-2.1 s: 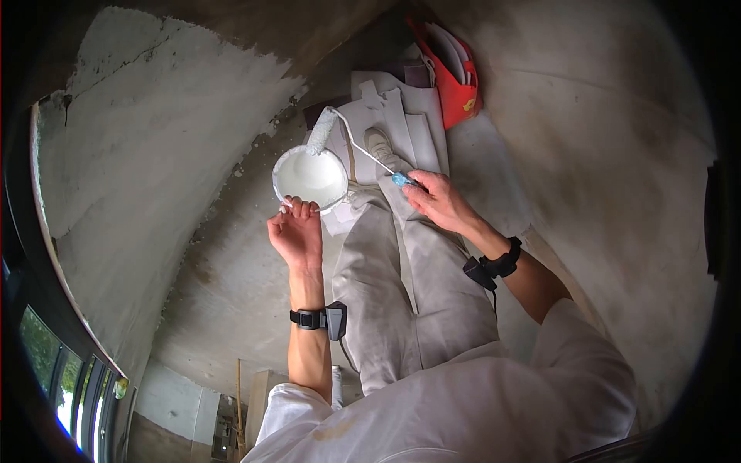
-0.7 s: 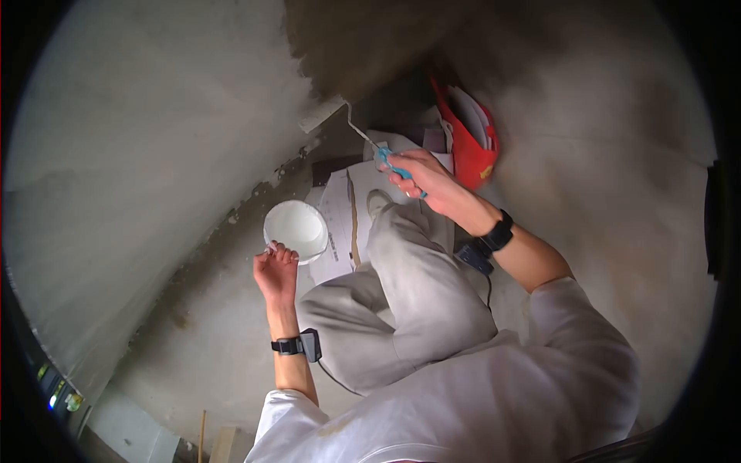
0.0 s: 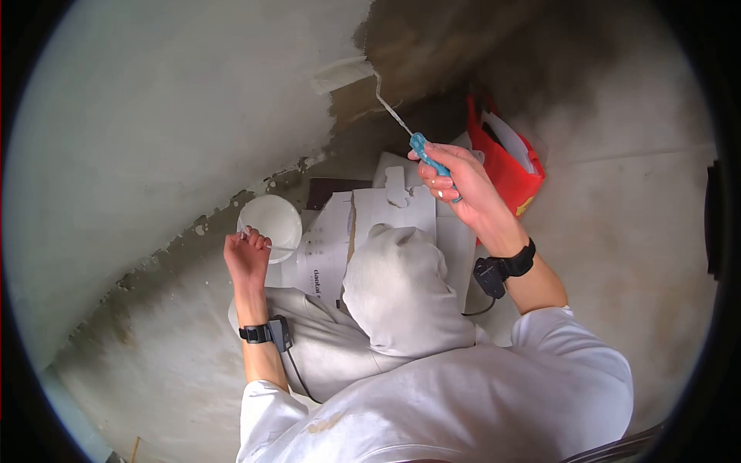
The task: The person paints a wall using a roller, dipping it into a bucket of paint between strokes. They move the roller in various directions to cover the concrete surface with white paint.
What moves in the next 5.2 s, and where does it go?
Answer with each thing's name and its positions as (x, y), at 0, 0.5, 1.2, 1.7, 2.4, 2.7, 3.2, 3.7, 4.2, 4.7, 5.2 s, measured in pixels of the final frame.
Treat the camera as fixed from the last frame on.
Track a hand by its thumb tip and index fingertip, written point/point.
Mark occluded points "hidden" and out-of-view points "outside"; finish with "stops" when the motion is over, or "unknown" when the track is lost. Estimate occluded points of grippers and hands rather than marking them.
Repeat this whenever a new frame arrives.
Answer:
paint roller with blue handle: (388, 109) (384, 112) (384, 122) (384, 131) (372, 143) (370, 149) (368, 153) (388, 129) (418, 84) (478, 11) outside
small white paint bucket: (270, 228) (261, 246) (264, 239) (262, 249) (266, 243) (264, 242) (264, 241) (263, 248) (260, 254) (256, 259) (257, 263)
left hand: (240, 234)/(247, 232) (232, 242)/(237, 245) (232, 244)/(239, 245) (230, 249)/(236, 252) (230, 246)/(237, 246) (231, 245)/(237, 245) (230, 244)/(236, 246) (232, 244)/(236, 250) (226, 246)/(231, 253) (223, 252)/(230, 261) (223, 254)/(229, 264)
right hand: (427, 146)/(415, 158) (429, 147)/(418, 160) (418, 148)/(411, 158) (407, 147)/(402, 158) (383, 153)/(382, 162) (379, 154)/(377, 162) (375, 155)/(375, 161) (406, 143)/(404, 156) (452, 120)/(442, 136) (523, 77)/(491, 88) outside

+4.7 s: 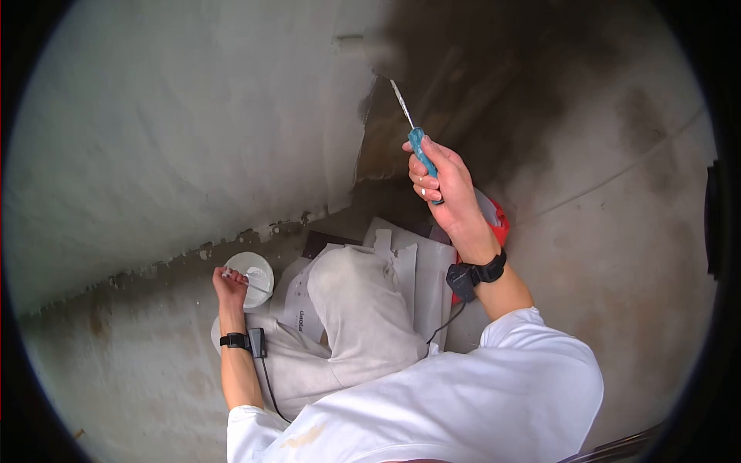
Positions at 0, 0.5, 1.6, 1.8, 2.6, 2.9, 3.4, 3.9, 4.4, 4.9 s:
paint roller with blue handle: (401, 101) (451, 44) (429, 43) (423, 60) (397, 108) (391, 119) (386, 157) (381, 178) (376, 194) (371, 207)
right hand: (428, 139)/(410, 149) (469, 61)/(444, 69) (439, 68)/(428, 87) (432, 83)/(421, 102) (406, 139)/(398, 155) (402, 154)/(396, 169) (399, 186)/(396, 200) (393, 198)/(393, 211) (382, 203)/(382, 215) (373, 210)/(372, 218)

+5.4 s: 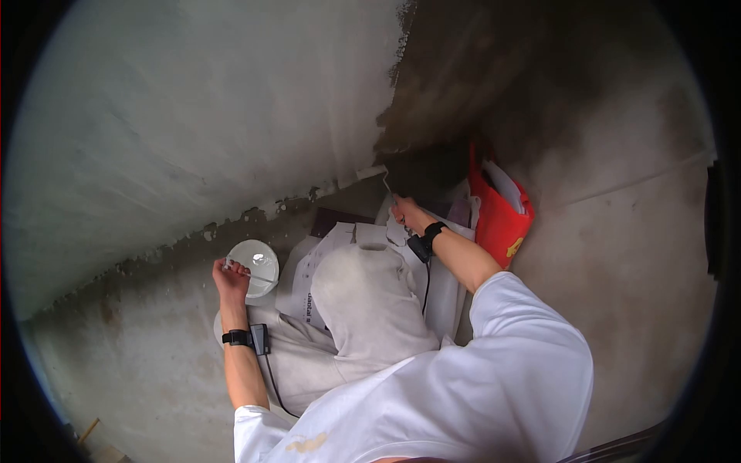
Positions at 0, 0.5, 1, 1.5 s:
paint roller with blue handle: (387, 186) (407, 158) (415, 149) (405, 171)
right hand: (392, 192)/(393, 205) (421, 183)/(418, 199) (432, 176)/(430, 192) (414, 182)/(414, 196)

